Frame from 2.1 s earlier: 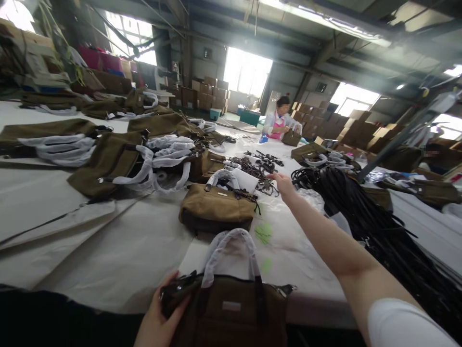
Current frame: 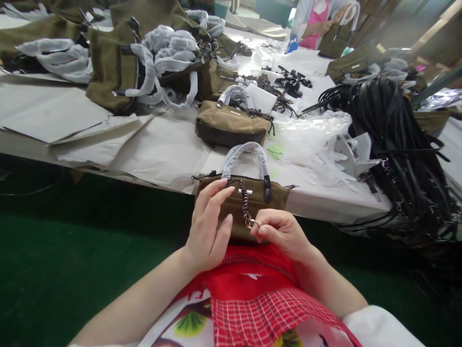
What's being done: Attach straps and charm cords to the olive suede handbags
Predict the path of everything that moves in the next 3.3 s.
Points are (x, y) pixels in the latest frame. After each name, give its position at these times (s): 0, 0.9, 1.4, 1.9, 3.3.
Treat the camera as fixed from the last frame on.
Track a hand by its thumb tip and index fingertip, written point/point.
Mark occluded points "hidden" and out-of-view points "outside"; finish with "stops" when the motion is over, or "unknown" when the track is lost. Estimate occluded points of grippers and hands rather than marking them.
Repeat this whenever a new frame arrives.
olive suede handbag: (244, 204) (244, 204) (242, 202) (246, 201) (232, 121)
braided charm cord: (245, 204) (283, 234) (271, 211) (266, 205) (256, 116)
left hand: (234, 218)/(242, 197) (265, 192)/(260, 192) (277, 182)/(271, 182) (271, 182)/(263, 185) (147, 126)/(151, 120)
right hand: (257, 228)/(252, 236) (274, 206)/(275, 217) (271, 188)/(269, 194) (276, 187)/(271, 195) (287, 82)/(282, 91)

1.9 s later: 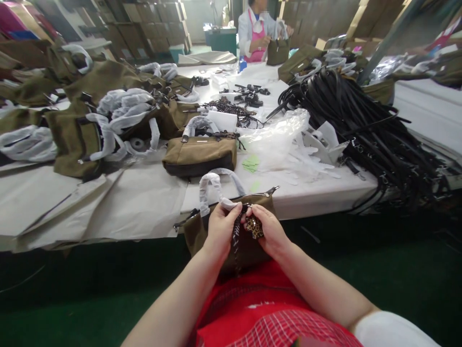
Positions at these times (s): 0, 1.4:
olive suede handbag: (225, 231) (185, 161)
braided charm cord: (247, 229) (208, 148)
left hand: (245, 204)/(240, 209) (92, 201)/(98, 191)
right hand: (251, 208)/(250, 216) (222, 113)/(223, 119)

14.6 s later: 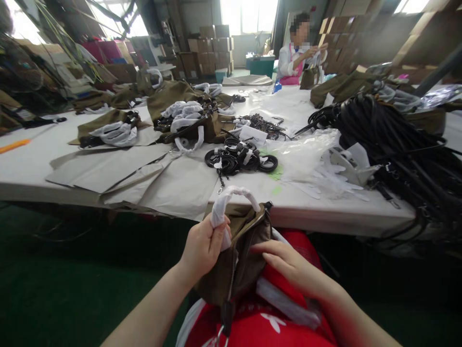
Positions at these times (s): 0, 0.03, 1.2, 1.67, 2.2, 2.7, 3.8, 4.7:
olive suede handbag: (235, 260) (235, 261) (240, 255) (253, 222) (235, 249) (236, 249) (232, 244) (235, 252)
left hand: (223, 222)/(227, 225) (223, 220)/(226, 224) (238, 215)/(233, 222) (237, 209)/(235, 218) (235, 224)/(239, 216) (222, 215)/(231, 217) (217, 216)/(225, 212) (230, 217)/(234, 215)
right hand: (264, 257)/(252, 252) (264, 255)/(252, 254) (243, 241)/(238, 241) (229, 247)/(222, 244) (247, 225)/(246, 231) (233, 235)/(229, 236) (280, 194)/(278, 196) (232, 240)/(227, 239)

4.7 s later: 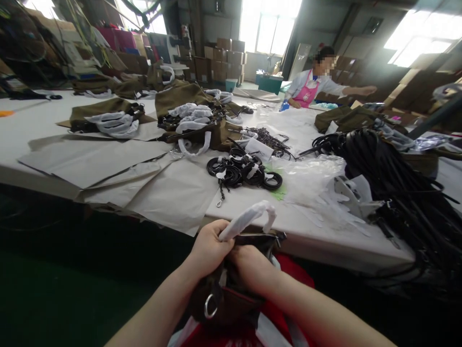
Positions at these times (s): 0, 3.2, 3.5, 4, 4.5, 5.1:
olive suede handbag: (231, 284) (273, 274) (255, 278) (248, 280) (246, 291) (251, 289)
left hand: (231, 241)/(236, 239) (278, 267)/(276, 272) (276, 268)/(276, 279) (280, 274)/(281, 285) (281, 274)/(282, 282) (271, 258)/(273, 267)
right hand: (228, 267)/(222, 264) (411, 261)/(397, 262) (349, 241)/(349, 247) (370, 262)/(367, 274) (340, 268)/(344, 259) (294, 260)/(289, 266)

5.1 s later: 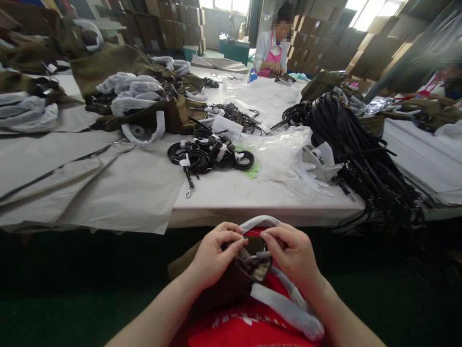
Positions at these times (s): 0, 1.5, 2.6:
left hand: (242, 239)/(245, 247) (241, 230)/(244, 245) (242, 229)/(244, 244)
right hand: (264, 237)/(260, 242) (257, 242)/(257, 251) (248, 237)/(243, 239)

